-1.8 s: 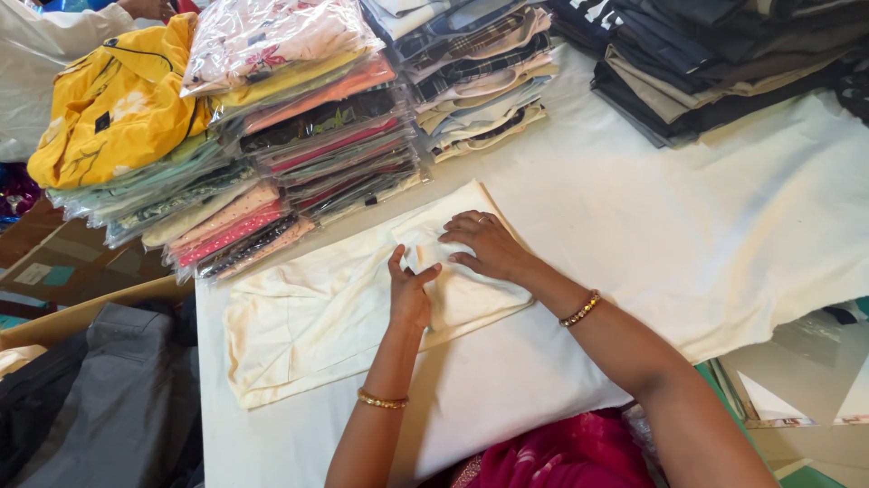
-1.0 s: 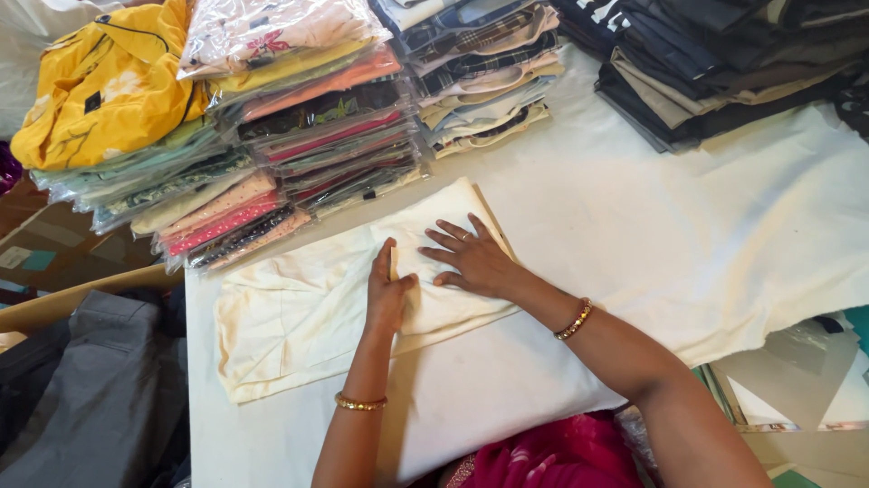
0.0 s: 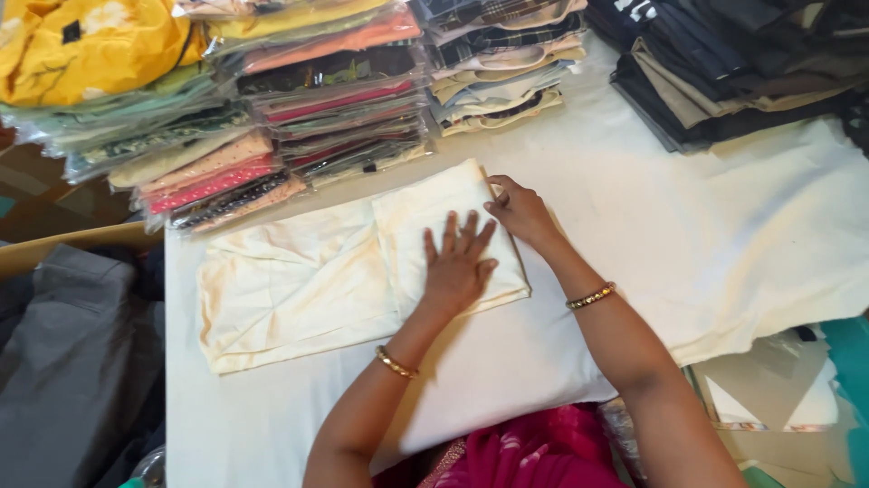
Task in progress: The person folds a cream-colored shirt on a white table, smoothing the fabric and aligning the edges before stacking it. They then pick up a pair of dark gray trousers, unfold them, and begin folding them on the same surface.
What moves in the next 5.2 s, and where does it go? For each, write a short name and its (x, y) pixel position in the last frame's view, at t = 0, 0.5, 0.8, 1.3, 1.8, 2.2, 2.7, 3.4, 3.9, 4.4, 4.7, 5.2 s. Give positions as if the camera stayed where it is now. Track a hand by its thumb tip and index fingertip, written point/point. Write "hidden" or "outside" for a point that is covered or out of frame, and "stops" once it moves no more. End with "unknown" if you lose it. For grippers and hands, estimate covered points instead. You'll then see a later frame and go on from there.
cream button-up shirt: (360, 268) (363, 267) (355, 269) (300, 280) (303, 282) (306, 279) (287, 295) (301, 239) (384, 275) stops
left hand: (496, 260)/(489, 220) (433, 255)/(418, 222) (420, 253)/(416, 215) (281, 290)/(271, 269) (288, 310)/(268, 282) (261, 329)/(232, 299) (232, 348)/(189, 342) (212, 236)/(182, 200) (328, 362)/(350, 328) (387, 258)/(380, 226) (380, 279)/(378, 246) (346, 351)/(354, 317)
right hand: (485, 206)/(489, 179) (469, 225)/(476, 172) (451, 223)/(449, 171) (296, 260)/(281, 221) (290, 217)/(268, 229) (264, 216)/(258, 213) (242, 251)/(219, 240) (365, 164)/(350, 139) (499, 295)/(468, 291) (414, 257)/(399, 222) (427, 267)/(411, 236) (477, 294)/(454, 282)

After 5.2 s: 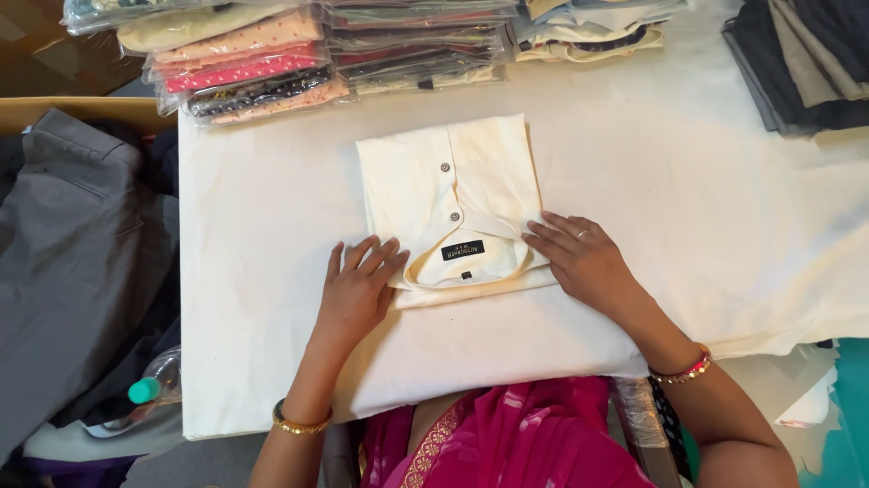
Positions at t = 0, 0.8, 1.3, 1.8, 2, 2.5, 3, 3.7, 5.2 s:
left hand: (388, 289)/(405, 254) (408, 221)/(423, 190) (435, 203)/(415, 160) (441, 179)/(425, 140) (372, 165)/(352, 137) (350, 174)/(358, 167) (361, 158)/(354, 131) (375, 162)/(358, 130) (398, 262)/(366, 209)
right hand: (550, 257)/(528, 239) (525, 206)/(507, 180) (477, 199)/(482, 151) (459, 188)/(461, 140) (491, 167)/(499, 124) (528, 140)/(532, 101) (508, 145)/(514, 102) (492, 166)/(498, 122) (539, 246)/(561, 191)

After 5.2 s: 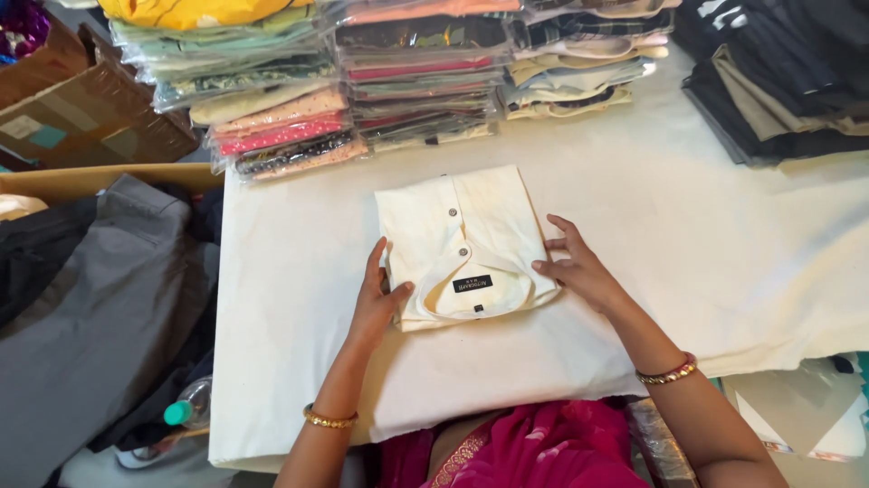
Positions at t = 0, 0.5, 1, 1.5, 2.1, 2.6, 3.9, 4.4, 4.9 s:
cream button-up shirt: (464, 248) (464, 243) (533, 129) outside outside outside stops
dark gray trousers: (95, 319) (95, 319) (95, 319) (95, 319) (95, 319) (95, 319) (55, 358) outside (384, 163)
left hand: (411, 285)/(382, 240) (407, 281)/(395, 240) (463, 204)/(448, 126) outside outside (523, 60)/outside (111, 280)/(106, 283) outside outside
right hand: (536, 263)/(552, 216) (525, 246)/(521, 212) (617, 178)/(613, 104) outside outside outside (532, 238)/(522, 204) (520, 245)/(510, 210) (562, 195)/(585, 136)

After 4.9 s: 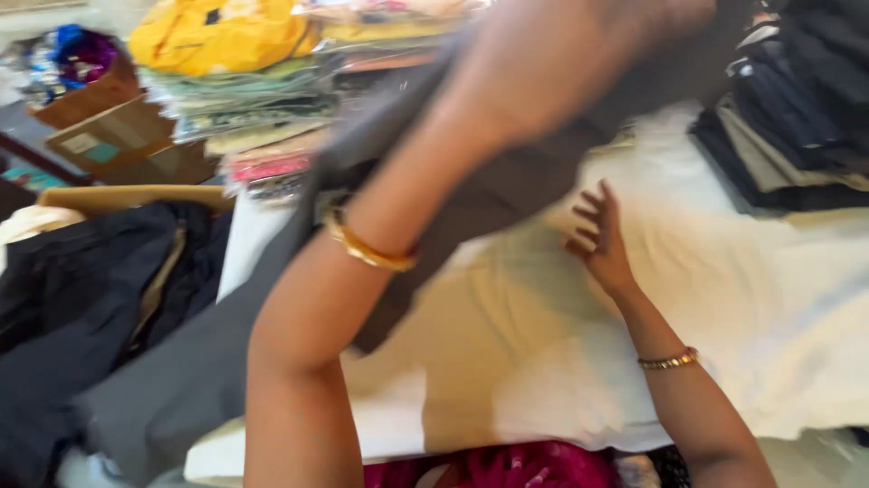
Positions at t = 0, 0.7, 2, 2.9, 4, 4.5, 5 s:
dark gray trousers: (380, 217) (461, 269) (471, 267) (495, 259) stops
bundle of folded T-shirts with striped top: (734, 51) (734, 51) (734, 51) (734, 51) (684, 52) (740, 34) outside
left hand: (670, 38)/(656, 10) (412, 314)/(392, 252) (411, 308)/(432, 259) (689, 108)/(678, 113) (692, 60)/(677, 69) unknown
right hand: (561, 244)/(585, 190) (600, 231)/(607, 201) (758, 286)/(766, 267) (666, 250)/(669, 204) (659, 249)/(644, 225) (645, 253)/(634, 220) (651, 248)/(642, 210)

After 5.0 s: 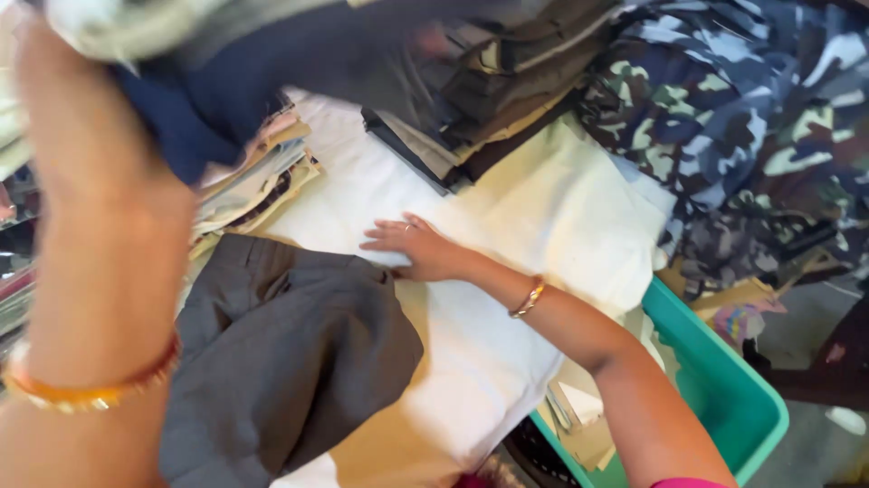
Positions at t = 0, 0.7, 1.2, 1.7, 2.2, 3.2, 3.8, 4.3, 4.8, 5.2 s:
bundle of folded T-shirts with striped top: (258, 61) (659, 101) (608, 190) (621, 196) stops
stack of folded dark trousers: (489, 95) (489, 95) (489, 95) (489, 95) (481, 43) (466, 43) (463, 38) (471, 46) (451, 16) (390, 2)
left hand: outside (608, 157)/(575, 112) (525, 203)/(491, 185) (357, 94)/(349, 116) (370, 92)/(386, 105) (381, 94)/(383, 95) (350, 76)/(376, 73) (383, 92)/(376, 86) (360, 57)/(359, 47) (301, 66)/(307, 57)
right hand: (391, 279)/(361, 247) (764, 86)/(727, 36) (665, 145)/(676, 110) (609, 27)/(577, 43) (596, 49)/(576, 56) (585, 42)/(570, 50) (583, 36)/(565, 52) (567, 51)/(552, 60) (556, 31)/(564, 5) (490, 25)/(502, 6)

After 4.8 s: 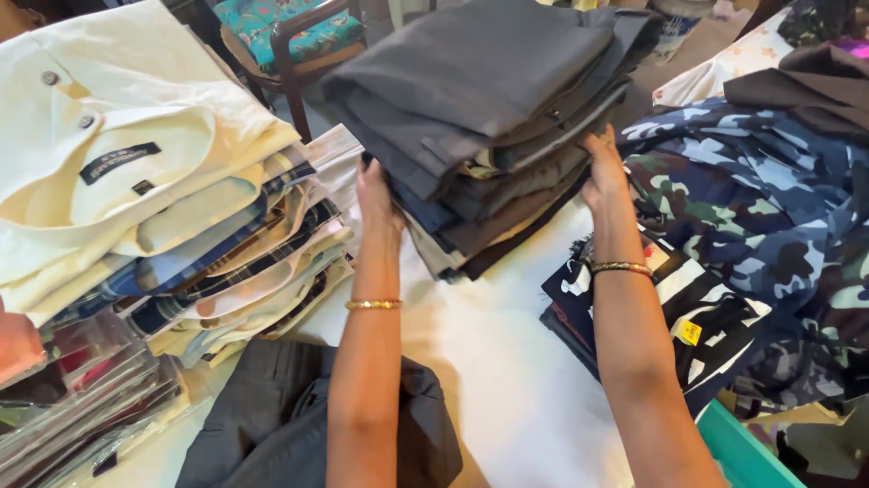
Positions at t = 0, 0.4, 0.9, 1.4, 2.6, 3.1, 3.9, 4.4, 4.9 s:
dark gray trousers: (292, 427) (292, 427) (292, 427) (292, 427) (292, 427) (292, 427) (292, 427) (292, 427) outside
stack of folded dark trousers: (482, 129) (415, 106) (396, 126) (411, 113) (414, 112) (404, 112) (430, 143) stops
left hand: (380, 153)/(378, 141) (316, 153)/(322, 143) (316, 178)/(302, 175) (441, 42)/outside (417, 190)/(410, 97) (374, 167)/(393, 108) outside/(302, 459) outside/(295, 448) outside
right hand: (579, 136)/(586, 112) (510, 124)/(521, 105) (485, 141)/(497, 117) (485, 126)/(511, 119) (477, 150)/(489, 110) (495, 145)/(504, 113) (470, 154)/(468, 120) (403, 363)/(393, 336) (395, 372)/(395, 317)

